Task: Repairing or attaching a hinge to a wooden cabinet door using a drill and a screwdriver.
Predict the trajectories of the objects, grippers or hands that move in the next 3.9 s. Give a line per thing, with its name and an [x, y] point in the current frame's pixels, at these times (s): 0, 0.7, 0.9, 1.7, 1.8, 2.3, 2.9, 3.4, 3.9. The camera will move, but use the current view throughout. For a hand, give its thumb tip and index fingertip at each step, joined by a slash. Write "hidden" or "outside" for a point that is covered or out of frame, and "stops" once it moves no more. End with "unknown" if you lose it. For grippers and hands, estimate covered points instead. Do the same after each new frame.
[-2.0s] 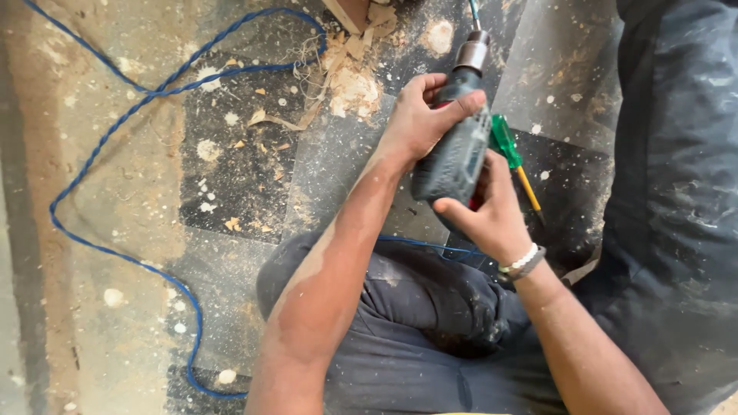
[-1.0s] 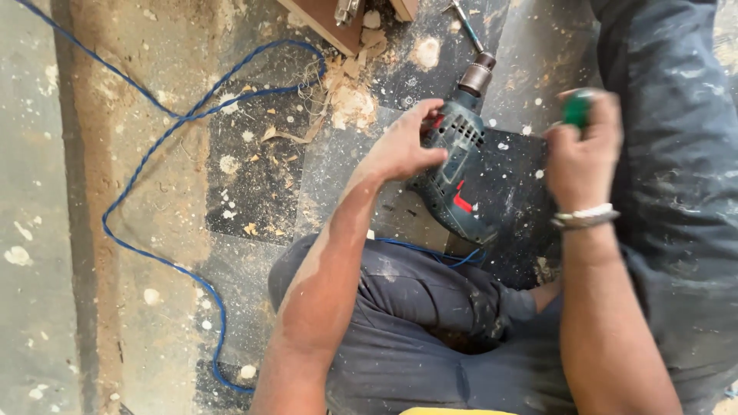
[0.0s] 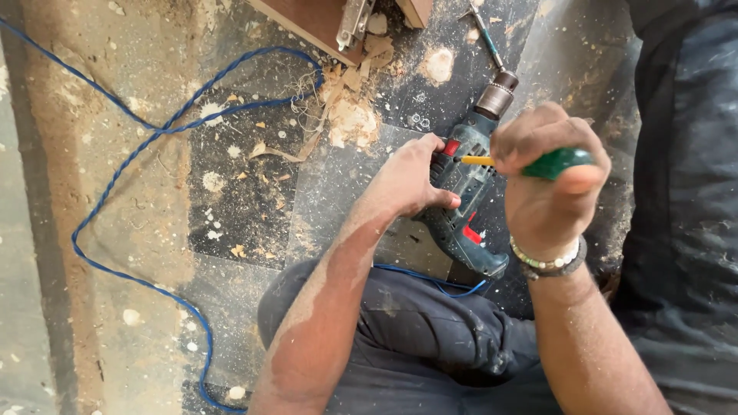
dark teal corded drill: [464, 182] [459, 203] [459, 202] [457, 230] stops
green-handled screwdriver with yellow shaft: [530, 163] [497, 175] [488, 173] [496, 180] [496, 187] [504, 188] [492, 186] [490, 214] [484, 206]
left hand: [457, 207]/[438, 150] [455, 205]/[443, 150] [457, 206]/[441, 153] [463, 186]/[455, 130] [465, 172]/[471, 129] [457, 159]/[473, 145] [454, 165]/[455, 157] [462, 171]/[452, 158] [466, 161]/[465, 152]
right hand: [601, 182]/[524, 163] [541, 164]/[499, 177] [526, 148]/[497, 127] [525, 148]/[551, 187] [517, 142]/[543, 182] [569, 143]/[520, 195] [548, 125]/[487, 160] [536, 168]/[479, 175] [522, 140]/[474, 173]

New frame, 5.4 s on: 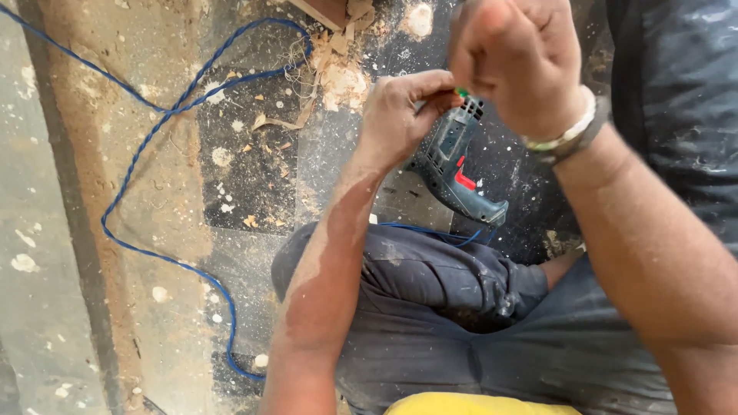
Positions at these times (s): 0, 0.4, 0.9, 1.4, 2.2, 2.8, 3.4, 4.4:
green-handled screwdriver with yellow shaft: [466, 88] [475, 103] [476, 96] [465, 85] [485, 91] [478, 85] [478, 84] [469, 98]
left hand: [464, 101]/[462, 85] [459, 107]/[456, 92] [471, 97]/[451, 89] [469, 101]/[442, 98] [460, 110]/[463, 90] [458, 107]/[453, 90] [458, 110]/[455, 97] [464, 117]/[448, 106]
right hand: [509, 26]/[475, 88] [514, 53]/[481, 125] [537, 58]/[458, 104] [435, 95]/[455, 63] [485, 84]/[463, 55] [482, 94]/[459, 70] [478, 90]/[468, 57] [476, 102]/[464, 77]

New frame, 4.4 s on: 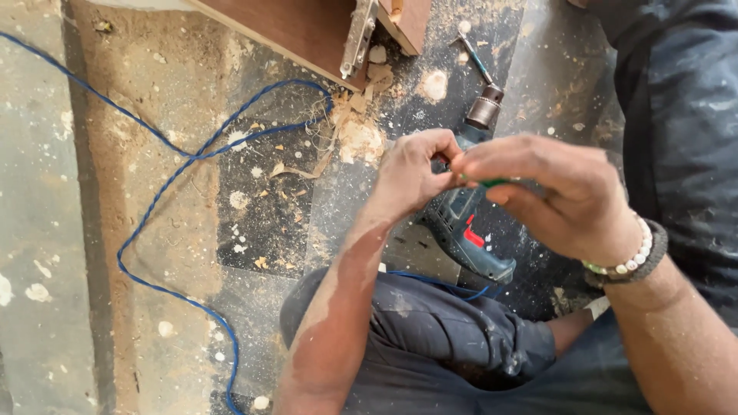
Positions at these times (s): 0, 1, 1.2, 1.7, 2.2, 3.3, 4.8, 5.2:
green-handled screwdriver with yellow shaft: [481, 181] [493, 167] [505, 161] [498, 168] [497, 169] [491, 180] [482, 176] [503, 175]
left hand: [471, 177]/[456, 164] [481, 179]/[473, 157] [478, 172]/[483, 154] [477, 174]/[481, 157] [477, 176]/[474, 158] stops
right hand: [487, 185]/[477, 161] [505, 184]/[490, 150] [538, 170]/[506, 151] [506, 177]/[497, 144] [511, 184]/[494, 154] [509, 191]/[489, 168] [496, 181]/[478, 166] [504, 189]/[491, 158]

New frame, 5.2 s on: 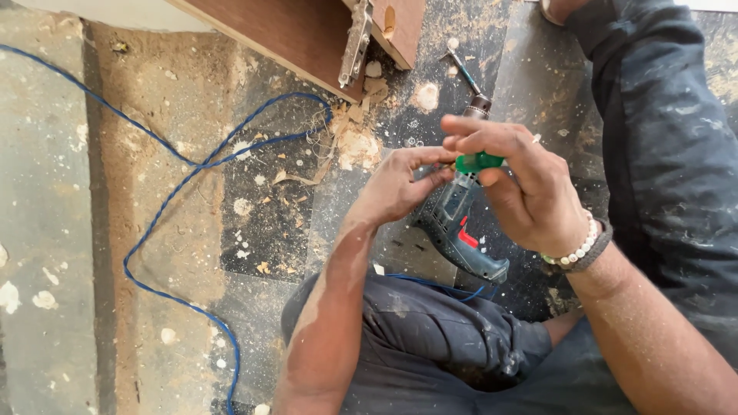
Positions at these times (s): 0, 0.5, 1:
right hand: [470, 174]/[460, 149] [502, 193]/[455, 162] [445, 183]/[434, 155]

